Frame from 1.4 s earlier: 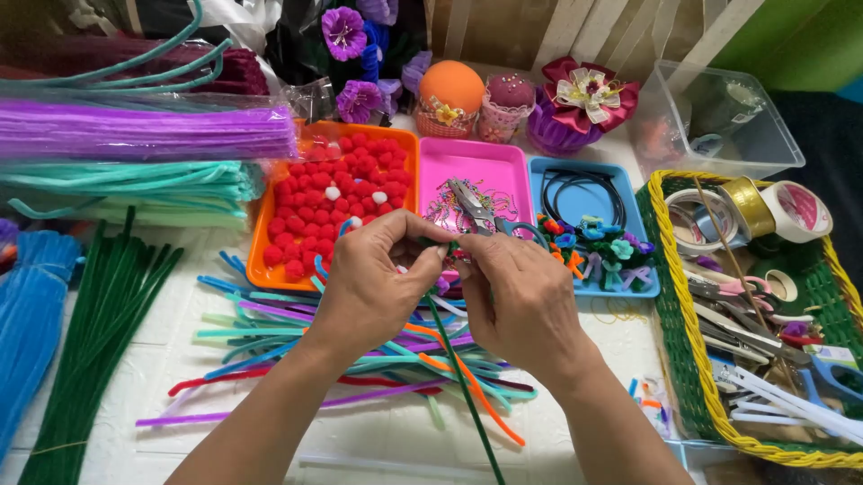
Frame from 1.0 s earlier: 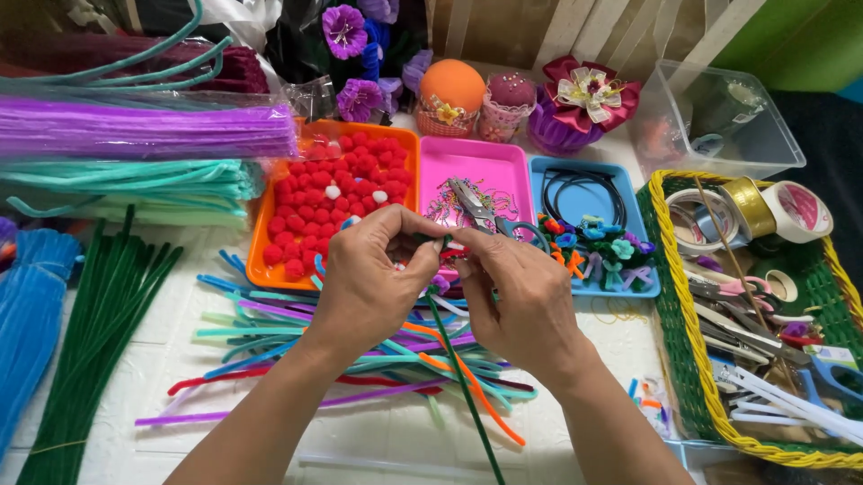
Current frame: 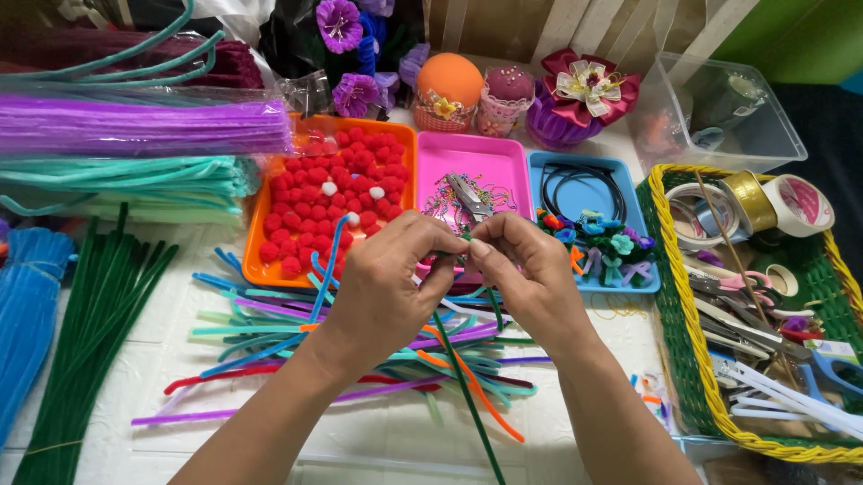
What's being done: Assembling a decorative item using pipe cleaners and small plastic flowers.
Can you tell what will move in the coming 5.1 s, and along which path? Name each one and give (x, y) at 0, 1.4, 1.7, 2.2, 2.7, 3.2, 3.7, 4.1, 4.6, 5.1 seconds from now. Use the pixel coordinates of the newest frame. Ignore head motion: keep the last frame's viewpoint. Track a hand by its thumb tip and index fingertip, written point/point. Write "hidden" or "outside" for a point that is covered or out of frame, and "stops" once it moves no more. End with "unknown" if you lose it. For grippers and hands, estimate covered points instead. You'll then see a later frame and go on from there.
small green pipe cleaner leaf: (465, 240) (477, 244) (475, 249) (475, 258) (462, 238) (461, 244) (465, 234) (451, 236) (445, 237) (454, 243)
left hand: (451, 252)/(465, 246) (459, 252)/(467, 238) (462, 255)/(466, 241) (464, 255)/(472, 249) (451, 236)/(456, 228) (456, 251)/(458, 232) (465, 251)/(464, 222) (466, 248)/(465, 229) (462, 249)/(461, 232) (451, 245)/(452, 233)
right hand: (480, 241)/(468, 245) (484, 250)/(477, 246) (481, 252)/(470, 247) (485, 258)/(475, 258) (474, 244)/(466, 237) (474, 251)/(461, 232) (487, 239)/(477, 245) (473, 243)/(463, 246) (477, 246)/(465, 257) (480, 239)/(462, 238)

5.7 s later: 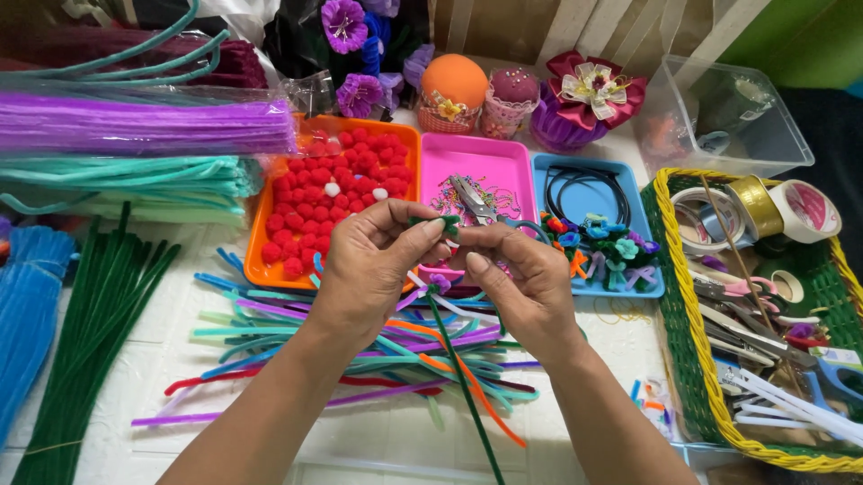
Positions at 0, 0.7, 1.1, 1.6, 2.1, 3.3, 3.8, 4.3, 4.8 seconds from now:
small green pipe cleaner leaf: (445, 225) (452, 235) (465, 254) (469, 269) (455, 243) (454, 251) (461, 254) (470, 247) (465, 252)
left hand: (440, 224)/(436, 216) (446, 237)/(445, 225) (461, 259)/(462, 240) (455, 278)/(465, 263) (454, 249)/(452, 236) (456, 263)/(459, 226) (457, 235)/(461, 243) (447, 224)/(475, 228) (452, 237)/(468, 227)
right hand: (472, 254)/(455, 237) (476, 248)/(461, 233) (475, 257)/(465, 240) (482, 265)/(472, 282) (479, 255)/(461, 237) (470, 262)/(468, 276) (476, 253)/(468, 269) (491, 252)/(478, 266) (485, 260)/(467, 270)

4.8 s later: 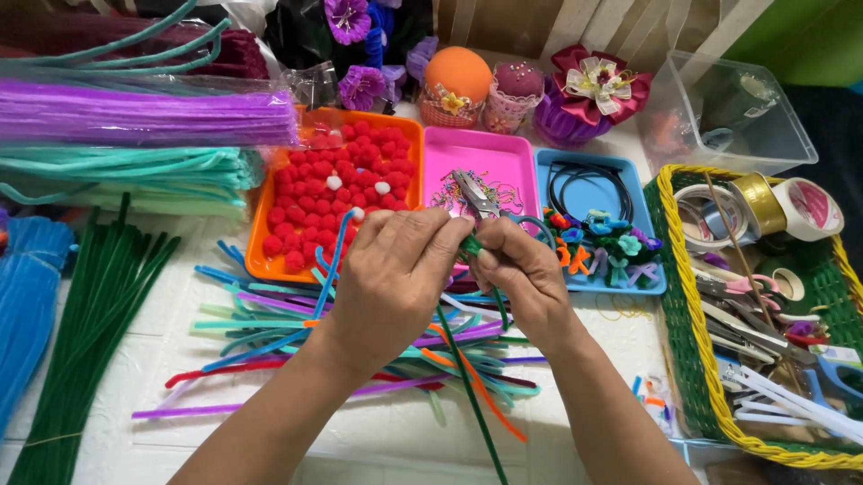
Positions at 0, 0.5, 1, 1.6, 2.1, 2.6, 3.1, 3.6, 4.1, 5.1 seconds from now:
small green pipe cleaner leaf: (469, 247) (471, 239) (498, 216) (510, 227) (482, 235) (486, 221) (494, 224) (532, 197) (476, 214) (515, 229)
purple flower with long green pipe cleaner stem: (465, 377) (465, 377) (465, 377) (465, 377) (461, 386) (454, 388) (455, 389) (444, 310) (509, 295) (459, 257)
left hand: (457, 231)/(473, 221) (450, 229)/(466, 217) (404, 240)/(408, 221) (413, 240)/(408, 235) (423, 224)/(426, 225) (432, 265)/(416, 261) (485, 283)/(450, 270) (446, 230)/(440, 218) (440, 219)/(426, 198) (467, 264)/(474, 246)
right hand: (489, 256)/(470, 266) (486, 249)/(465, 255) (518, 225)/(508, 243) (532, 232)/(524, 246) (496, 240)/(491, 246) (498, 225)/(492, 237) (511, 226)/(502, 241) (546, 211)/(532, 215) (489, 229)/(477, 238) (527, 244)/(510, 254)

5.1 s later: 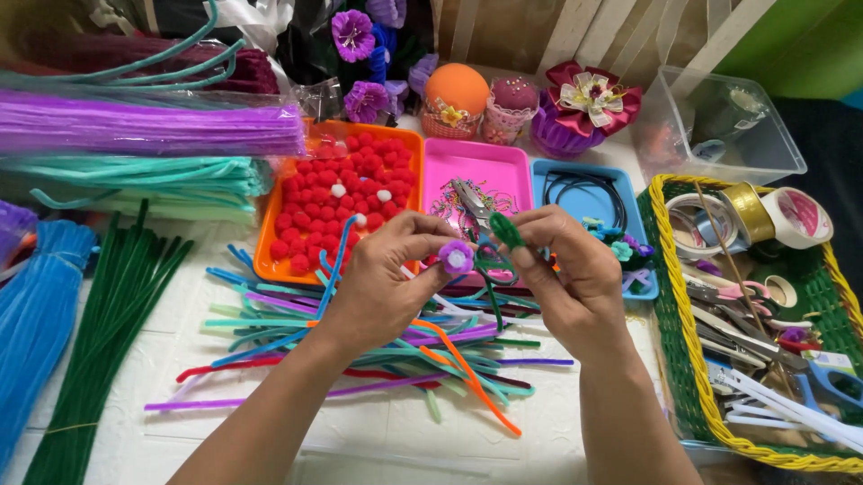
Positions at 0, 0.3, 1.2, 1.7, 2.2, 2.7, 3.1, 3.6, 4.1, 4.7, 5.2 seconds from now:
small green pipe cleaner leaf: (506, 232) (486, 255) (485, 267) (525, 215) (492, 219) (504, 212) (494, 216) (507, 210) (481, 219) (489, 215) (482, 224)
purple flower with long green pipe cleaner stem: (456, 260) (462, 256) (465, 281) (466, 235) (471, 232) (474, 252) (458, 250) (462, 267) (470, 272) (476, 273) (446, 232)
left hand: (462, 266)/(469, 248) (465, 268)/(481, 255) (458, 282)/(477, 262) (469, 284)/(478, 235) (467, 267)/(482, 245) (498, 302)/(499, 250) (481, 291)/(495, 274) (480, 300)/(503, 227) (494, 302)/(508, 270) (493, 288)/(494, 261) (458, 246)/(476, 239)
right hand: (516, 246)/(501, 255) (503, 267)/(484, 267) (503, 279)/(484, 266) (538, 238)/(517, 240) (509, 238)/(491, 245) (518, 229)/(499, 240) (501, 237)/(492, 247) (516, 228)/(508, 236) (493, 237)/(488, 242) (502, 234)/(485, 243) (495, 242)/(476, 252)

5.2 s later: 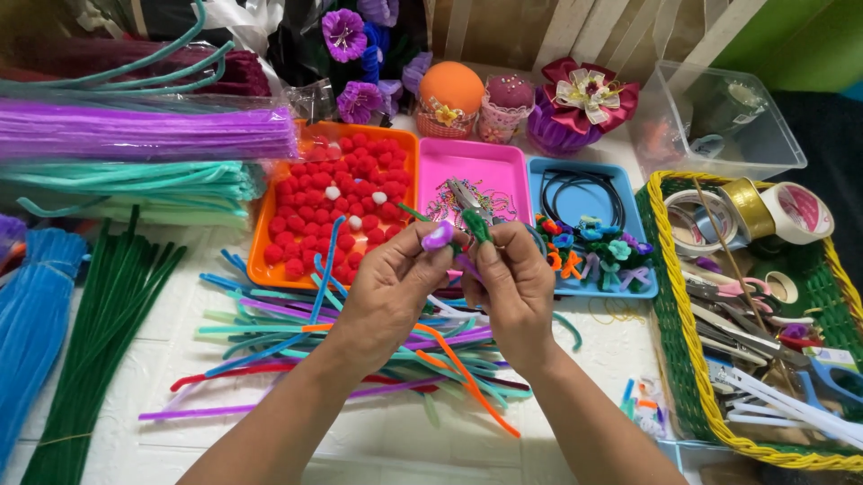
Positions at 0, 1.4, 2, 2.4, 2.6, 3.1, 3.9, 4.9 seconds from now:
small green pipe cleaner leaf: (476, 226) hidden (451, 253) (457, 280) (452, 275) (470, 259) (479, 259) (450, 236)
purple flower with long green pipe cleaner stem: (438, 236) (455, 221) (447, 229) (454, 257) (458, 255) (481, 248) (488, 251) (467, 237)
left hand: (451, 250)/(469, 242) (444, 250)/(447, 227) (442, 244)/(455, 238) (446, 271)/(466, 268) (446, 266)/(464, 260) (462, 266)/(471, 251) (467, 278)/(474, 251) (434, 246)/(435, 239)
right hand: (489, 244)/(470, 254) (456, 254)/(448, 255) (453, 261)/(460, 265) (481, 270)/(465, 254) (475, 279)/(466, 236) (485, 256)/(489, 255) (490, 263)/(477, 234) (475, 260)/(484, 254)

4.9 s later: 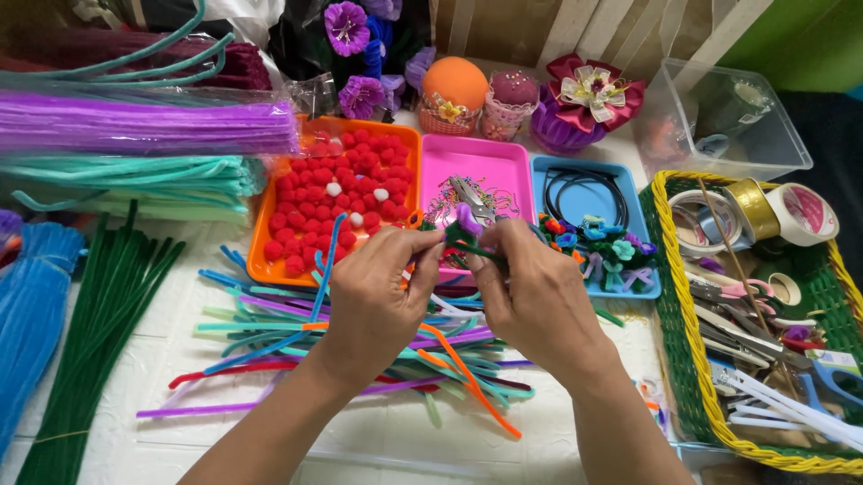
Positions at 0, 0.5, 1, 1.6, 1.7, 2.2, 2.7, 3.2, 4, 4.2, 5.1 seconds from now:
small green pipe cleaner leaf: (454, 234) (464, 247) (473, 259) (471, 268) (471, 265) (473, 248) (460, 233) (443, 226) (401, 311) (402, 305) hidden
purple flower with long green pipe cleaner stem: (472, 236) (487, 284) (494, 250) (487, 256) (481, 284) (496, 248) (478, 227) (459, 222) (395, 298) (397, 291) (398, 304)
left hand: (438, 244)/(440, 238) (470, 279)/(476, 284) (453, 264)/(464, 259) (449, 264)/(450, 273) (465, 279)/(464, 286) (448, 258)/(454, 257) (443, 257)/(457, 231) (454, 245)/(462, 228) (425, 329)/(416, 319) (417, 319)/(417, 314) (409, 323)/(408, 318)
right hand: (479, 259)/(488, 253) (501, 282)/(515, 307) (487, 265)/(476, 285) (476, 287)/(492, 302) (493, 288)/(512, 303) (475, 276)/(483, 303) (463, 266)/(462, 282) (466, 265)/(457, 265) (417, 334)/(426, 344) (421, 324)/(422, 339) (408, 335)/(417, 351)

